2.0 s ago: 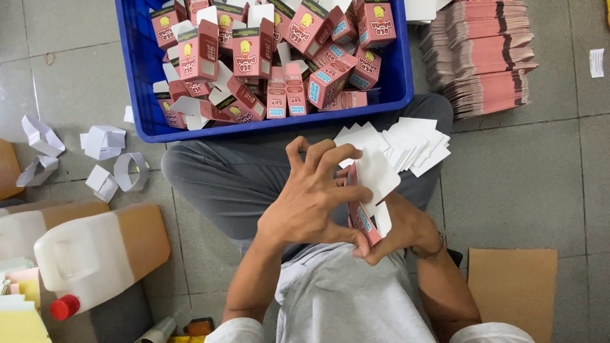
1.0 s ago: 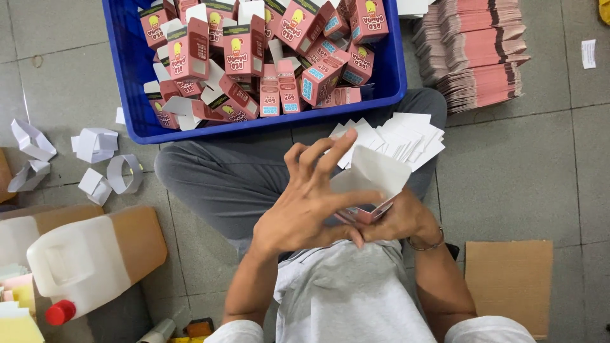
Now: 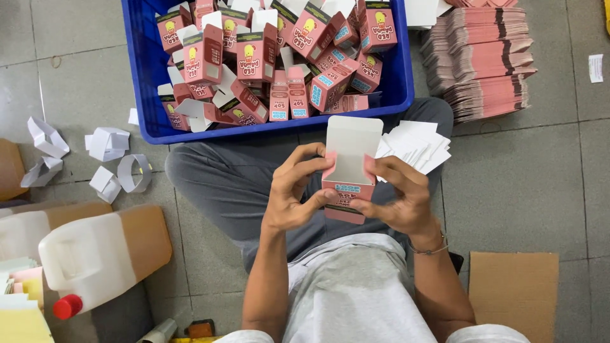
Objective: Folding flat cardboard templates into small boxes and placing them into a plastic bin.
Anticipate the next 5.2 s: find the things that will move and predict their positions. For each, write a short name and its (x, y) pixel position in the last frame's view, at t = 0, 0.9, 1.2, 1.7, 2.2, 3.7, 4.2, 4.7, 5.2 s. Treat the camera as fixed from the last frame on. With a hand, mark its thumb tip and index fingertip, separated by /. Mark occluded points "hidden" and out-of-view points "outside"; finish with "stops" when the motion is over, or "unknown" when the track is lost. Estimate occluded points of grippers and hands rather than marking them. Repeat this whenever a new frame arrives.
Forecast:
pink cardboard box: (348, 186) (374, 192) (380, 186) (385, 183) hidden (406, 193) (399, 193) stops
white paper insert: hidden hidden hidden hidden hidden (349, 149) (353, 147) (354, 151) (367, 168)
left hand: (339, 191)/(335, 161) (335, 179)/(345, 172) (347, 198)/(347, 179) (340, 186)/(349, 179) (352, 193)/(358, 178) (380, 216)/(383, 199) (356, 162)/(342, 147) (353, 176)/(336, 140) (364, 196)/(355, 148)
right hand: (351, 203)/(367, 163) (360, 208)/(370, 178) (362, 207)/(381, 170) (351, 207)/(360, 174) (357, 202)/(368, 176) (443, 162)/(438, 162) (433, 164)/(446, 167) (414, 161)/(428, 160) (385, 161)/(393, 151)

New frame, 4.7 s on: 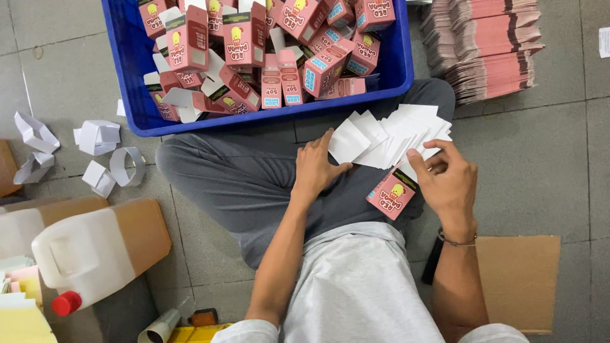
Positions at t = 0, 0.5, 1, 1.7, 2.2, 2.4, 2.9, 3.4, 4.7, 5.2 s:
white paper insert: (349, 142) (362, 161) (357, 181) (355, 196) (355, 185) (353, 183) (352, 175) (350, 183) (350, 172) (343, 178)
left hand: (349, 167)/(331, 130) (359, 189)/(350, 140) (334, 172)/(337, 160) (325, 198)/(342, 185) (328, 177)/(346, 174) (324, 176)/(339, 167) (337, 205)/(330, 150) (346, 205)/(341, 181) (346, 187)/(338, 148) (339, 195)/(320, 137)
right hand: (411, 152)/(426, 151) (381, 153)/(390, 141) (375, 169)/(378, 157) (373, 185)/(373, 177) (375, 179)/(373, 162) (377, 200)/(378, 172) (380, 203)/(372, 171) (370, 207)/(373, 184) (395, 196)/(410, 197) (377, 209)/(412, 179)

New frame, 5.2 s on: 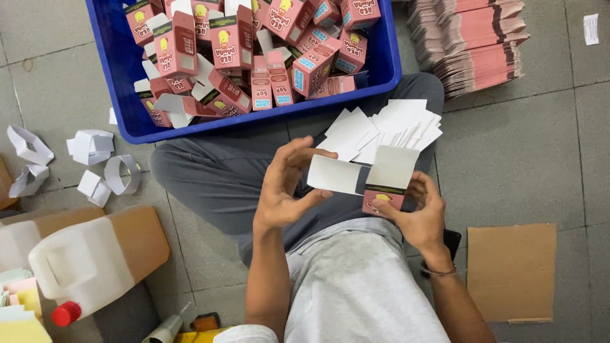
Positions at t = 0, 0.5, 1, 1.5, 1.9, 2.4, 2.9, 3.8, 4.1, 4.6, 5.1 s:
pink cardboard box: (386, 191) (356, 185) (352, 188) (358, 186) (355, 174) (298, 64) (312, 50) stops
white paper insert: (335, 174) (352, 186) (358, 194) (360, 190) (378, 172) hidden hidden hidden hidden hidden hidden
left hand: (332, 192)/(312, 135) (348, 197)/(348, 166) (357, 204)/(361, 189) (354, 214)/(364, 211) (340, 203)/(330, 152) (285, 88)/(269, 65) (280, 49)/(266, 27) (463, 120)/(463, 95) (469, 104)/(468, 89) (470, 84)/(468, 78) (465, 86)/(463, 80)
right hand: (373, 206)/(407, 175) (337, 195)/(372, 172) (334, 210)/(371, 176) (336, 199)/(377, 173) (340, 198)/(382, 156) (369, 176)/(408, 148) (437, 137)/(458, 128) (488, 92)/(505, 82) (497, 89)/(499, 85) (507, 81)/(506, 81) (506, 83)/(505, 82)

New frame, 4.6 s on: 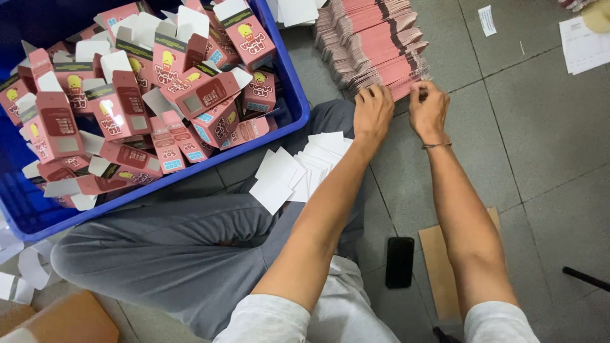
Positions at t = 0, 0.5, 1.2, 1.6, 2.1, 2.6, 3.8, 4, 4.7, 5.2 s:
bunch of flat pink box templates: (396, 86) (398, 87) (405, 86) (405, 83) (399, 109) (361, 239) (369, 228) (401, 163) (391, 78) (386, 84)
left hand: (382, 96)/(379, 89) (379, 96)/(376, 90) (393, 105)/(392, 90) (395, 101)/(392, 88) (375, 112)/(362, 97) (326, 246)/(326, 219) (356, 244)/(339, 210) (389, 196)/(361, 150) (346, 272)/(339, 233) (335, 274)/(328, 236)
right hand: (414, 87)/(413, 87) (412, 90)/(412, 88) (430, 79)/(428, 77) (427, 76)/(421, 78) (464, 80)/(449, 81) (409, 210)/(399, 199) (394, 181)/(400, 177) (430, 97)/(430, 83) (399, 34)/(437, 21) (385, 63)/(442, 29)

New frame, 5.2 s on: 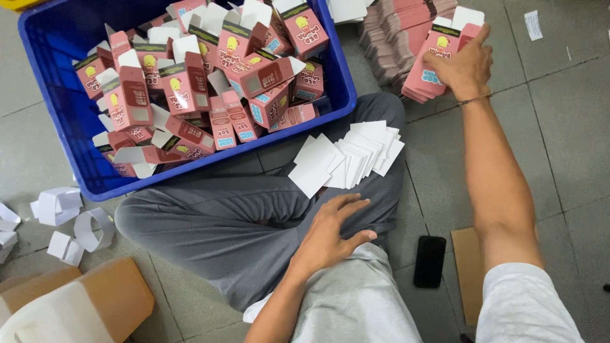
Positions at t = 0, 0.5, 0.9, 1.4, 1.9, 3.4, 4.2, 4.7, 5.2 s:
bunch of flat pink box templates: (440, 59) (427, 69) stops
pink cardboard box: (444, 55) (451, 55) (364, 97) (277, 185) (274, 201) (315, 219) (315, 229) (311, 223) (316, 229)
left hand: (373, 237)/(367, 204) (361, 240)/(357, 207) (302, 199)/(295, 162) (275, 215)/(281, 147) (250, 231)/(276, 150) (300, 244)/(279, 185) (283, 229)/(295, 206) (287, 221)/(274, 213) (285, 239)/(299, 208)
right hand: (429, 56)/(490, 24) (435, 62)/(484, 31) (355, 144)/(391, 71) (263, 234)/(292, 168) (264, 241)/(293, 190) (316, 223)/(327, 169) (321, 228)/(332, 198) (317, 231)/(328, 207) (325, 225)/(338, 188)

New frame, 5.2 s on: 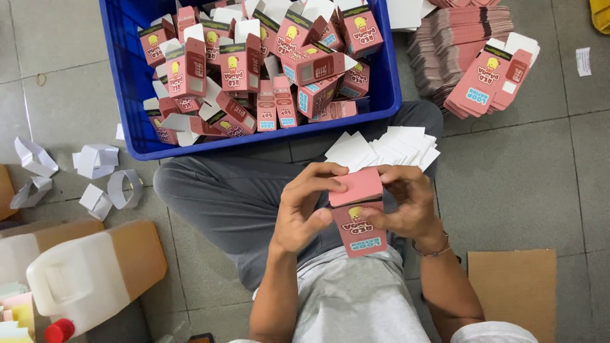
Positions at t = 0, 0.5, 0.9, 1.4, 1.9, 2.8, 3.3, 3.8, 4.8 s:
pink cardboard box: (358, 213) (354, 218) (358, 215) (356, 218) (357, 214) (351, 219) (369, 230) (394, 229) (379, 221)
white paper insert: (344, 155) (344, 155) (344, 155) (344, 155) (344, 155) (344, 155) (344, 155) (344, 155) (331, 168)
left hand: (335, 214)/(347, 189) (343, 196)/(346, 184) (339, 191)/(349, 189) (359, 204)/(360, 188) (353, 200)/(344, 177) (346, 213)/(338, 201) (319, 218)/(326, 185) (367, 235)/(372, 217) (328, 172)/(328, 166)
right hand: (363, 214)/(383, 179) (353, 222)/(365, 183) (356, 213)/(365, 186) (356, 211)/(369, 189) (362, 203)/(372, 181) (352, 205)/(362, 190) (369, 183)/(360, 163) (406, 226)/(385, 198) (350, 175)/(351, 154)

